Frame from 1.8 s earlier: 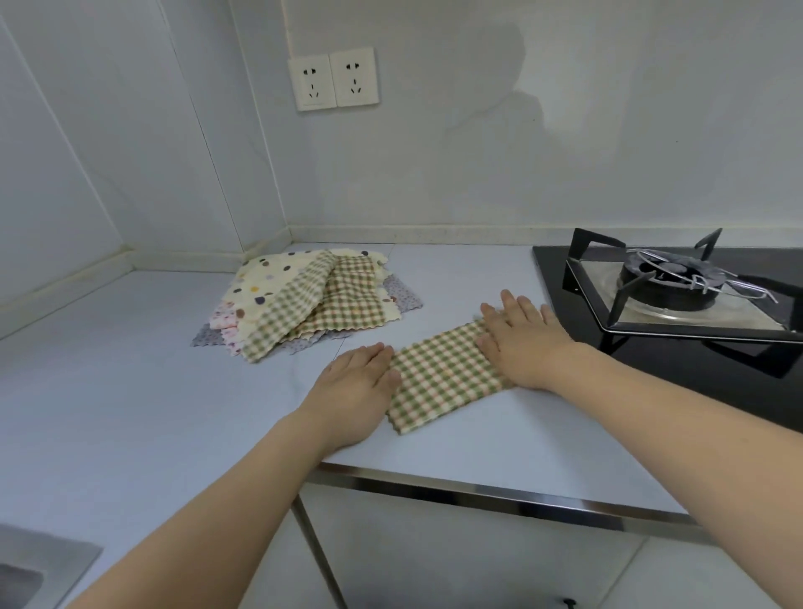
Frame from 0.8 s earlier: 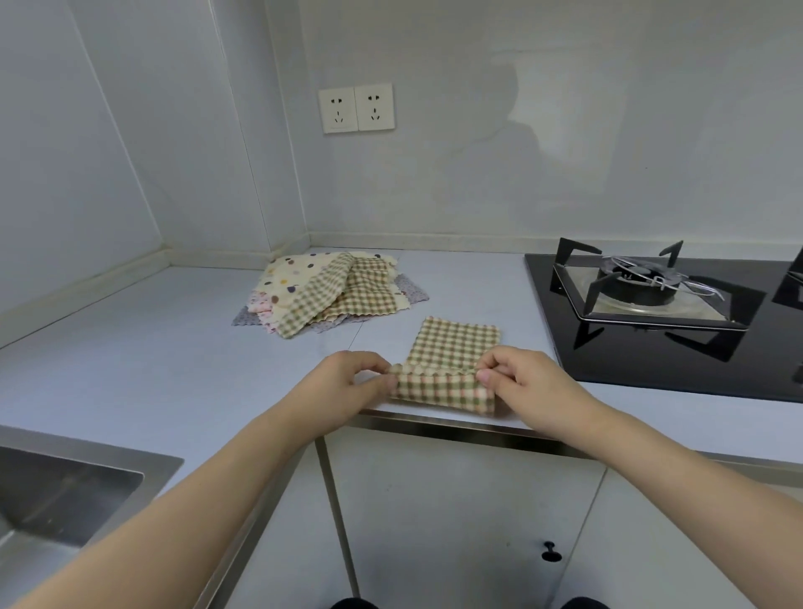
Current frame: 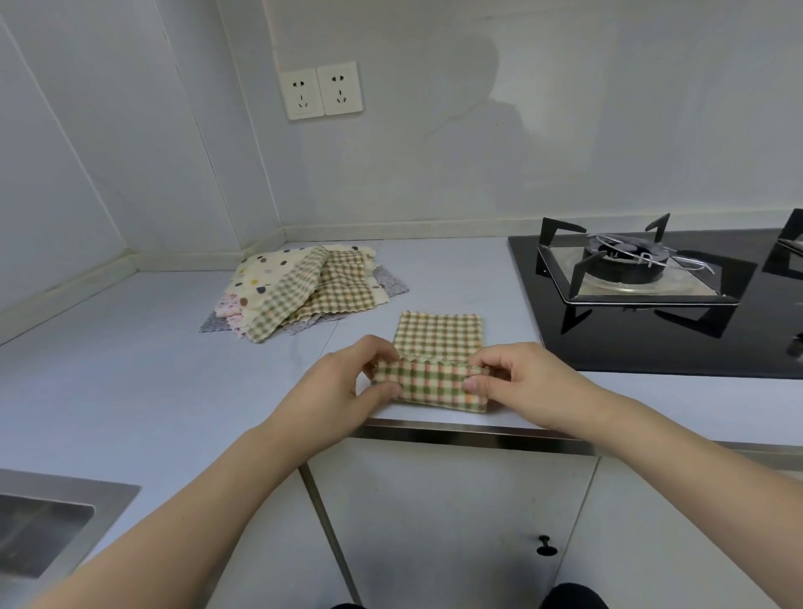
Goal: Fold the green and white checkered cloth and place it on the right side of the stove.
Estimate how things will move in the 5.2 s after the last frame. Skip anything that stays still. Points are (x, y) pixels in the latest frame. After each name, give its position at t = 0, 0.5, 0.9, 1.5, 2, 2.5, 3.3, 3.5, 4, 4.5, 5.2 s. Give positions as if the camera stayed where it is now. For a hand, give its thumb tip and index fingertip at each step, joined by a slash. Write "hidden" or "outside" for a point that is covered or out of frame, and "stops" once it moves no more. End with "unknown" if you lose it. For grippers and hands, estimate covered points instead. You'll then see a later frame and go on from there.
green and white checkered cloth: (435, 362) (437, 359) (439, 360) (445, 360) (443, 359) (441, 364) (439, 340) (436, 341) (430, 347) (453, 341) (453, 345)
left hand: (398, 382)/(399, 360) (391, 388)/(376, 390) (399, 376)/(413, 372) (422, 376)/(413, 386) (414, 379)/(405, 381) (409, 365)/(400, 389) (410, 298)/(401, 315) (412, 309)/(397, 322) (411, 310)/(397, 322) (455, 341)/(444, 346) (476, 363)/(439, 325)
right hand: (462, 381)/(474, 389) (464, 383)/(478, 394) (473, 381)/(464, 384) (478, 377)/(475, 391) (482, 363)/(487, 387) (477, 361)/(487, 386) (460, 296)/(476, 313) (457, 310)/(472, 318) (449, 315)/(461, 317) (476, 328)/(484, 337) (478, 329)/(485, 333)

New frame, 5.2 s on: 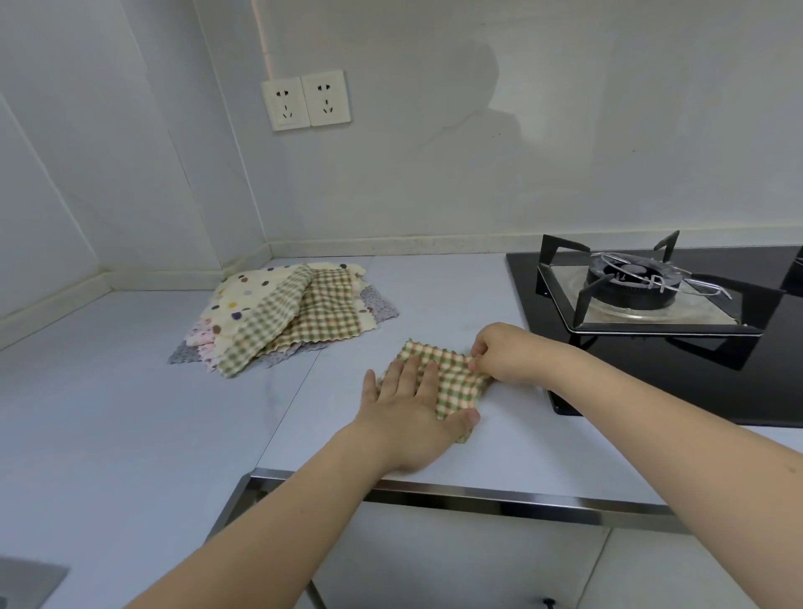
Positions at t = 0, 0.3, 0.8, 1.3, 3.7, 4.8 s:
green and white checkered cloth: (445, 382) (433, 381) (437, 275) (436, 113) outside outside
left hand: (471, 406)/(430, 358) (400, 334)/(397, 322) (395, 247)/(396, 272) (404, 152)/(404, 171) outside outside
right hand: (474, 363)/(481, 368) (464, 331)/(460, 329) (472, 250)/(455, 261) (486, 140)/(475, 163) outside outside

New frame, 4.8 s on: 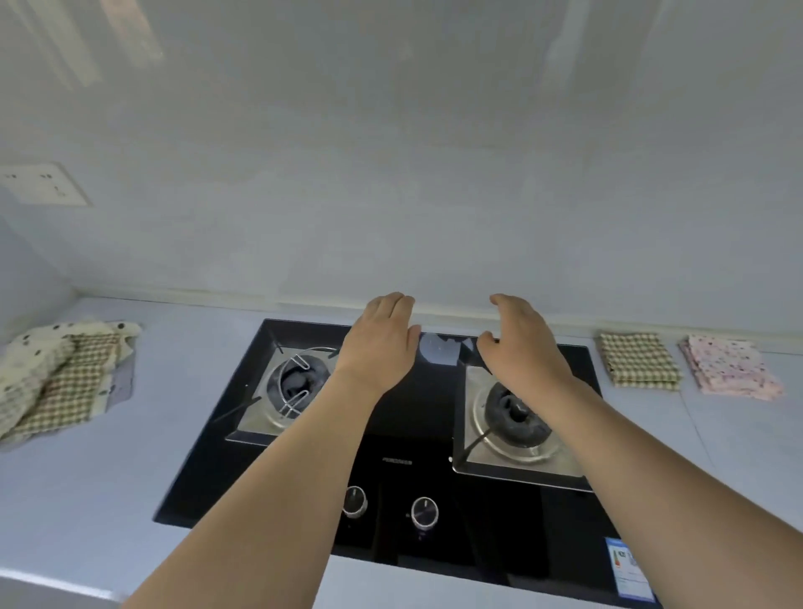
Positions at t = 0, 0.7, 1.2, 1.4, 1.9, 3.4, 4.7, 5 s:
green and white checkered cloth: (56, 383) (56, 383) (56, 383) (56, 383) (75, 378) (43, 397) (67, 488) (52, 503)
left hand: (413, 323)/(408, 298) (150, 312)/(157, 290) (22, 339)/(43, 318) (4, 375)/(28, 364) (54, 408)/(62, 398) (32, 412)/(28, 413) outside/(16, 453) outside/(8, 505)
right hand: (485, 333)/(493, 295) (203, 314)/(218, 280) (68, 319)/(84, 291) (53, 347)/(68, 339) (76, 419)/(77, 407) (51, 397)/(49, 398) (100, 481)/(93, 482) (109, 518)/(104, 516)

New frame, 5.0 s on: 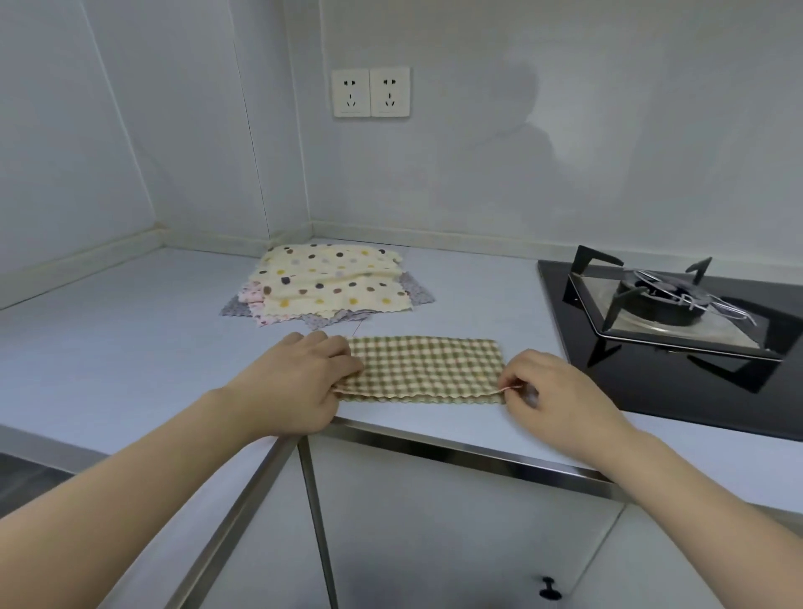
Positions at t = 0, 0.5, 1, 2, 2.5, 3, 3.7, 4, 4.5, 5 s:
green and white checkered cloth: (422, 369) (437, 371) (434, 365) (460, 344) (468, 354) (455, 364) (446, 369) (446, 368) (446, 369) (473, 367)
left hand: (332, 386)/(364, 365) (372, 381)/(371, 382) (362, 351)/(360, 365) (385, 299)/(366, 329) (389, 317)/(372, 331) (368, 332)/(374, 328) (382, 339)/(373, 343) (377, 331)/(373, 339) (377, 335)/(365, 341) (462, 357)/(448, 328)
right hand: (509, 394)/(500, 392) (473, 405)/(480, 377) (473, 400)/(482, 365) (555, 289)/(550, 290) (555, 292)/(551, 298) (523, 318)/(509, 322) (462, 343)/(473, 321) (470, 341)/(484, 321) (475, 341)/(483, 321) (497, 345)/(503, 324)

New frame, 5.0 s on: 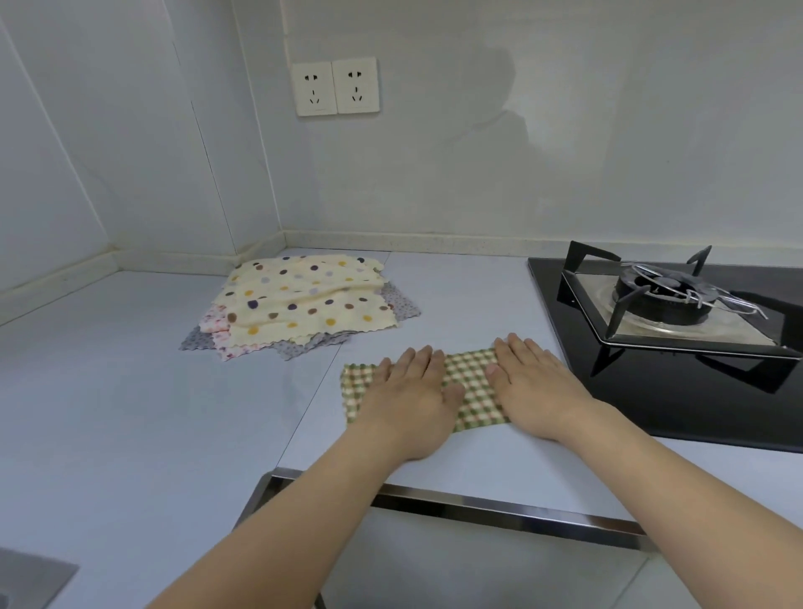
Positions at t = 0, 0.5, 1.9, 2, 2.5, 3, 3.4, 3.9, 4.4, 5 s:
green and white checkered cloth: (468, 389) (445, 393) (421, 410) (419, 403) (445, 381) (438, 378) (437, 381) (449, 363) (441, 378) (446, 392)
left hand: (455, 382)/(438, 347) (400, 396)/(389, 354) (367, 408)/(350, 414) (383, 379)/(366, 391) (424, 334)/(409, 348) (432, 333)/(406, 348) (411, 363)/(400, 358) (457, 411)/(445, 399) (453, 448)/(437, 409) (417, 370)/(416, 371)
right hand: (494, 364)/(498, 337) (489, 366)/(494, 335) (440, 405)/(477, 447) (452, 383)/(484, 422) (480, 349)/(505, 373) (492, 352)/(501, 367) (494, 364)/(464, 357) (482, 365)/(465, 354) (486, 375)/(471, 355) (467, 384)/(508, 377)

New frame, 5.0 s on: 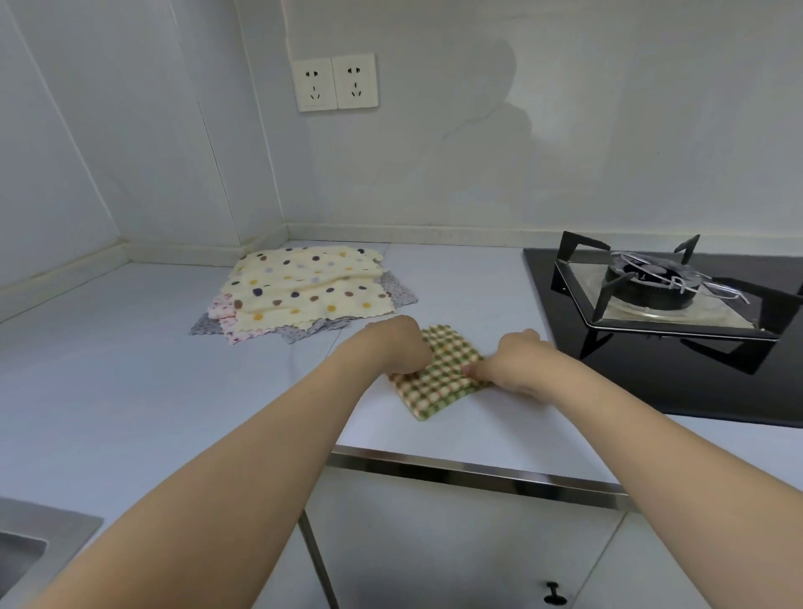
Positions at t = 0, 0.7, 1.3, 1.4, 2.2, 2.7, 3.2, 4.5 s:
green and white checkered cloth: (439, 372) (465, 328) (458, 310) (463, 295) outside outside outside outside
left hand: (412, 350)/(410, 352) (430, 268)/(425, 295) (426, 268)/(423, 285) (434, 259)/(431, 277) (716, 72)/(728, 87) outside outside outside
right hand: (459, 364)/(498, 359) (490, 298)/(487, 288) (490, 270)/(482, 291) (491, 258)/(486, 278) outside/(788, 117) outside outside outside

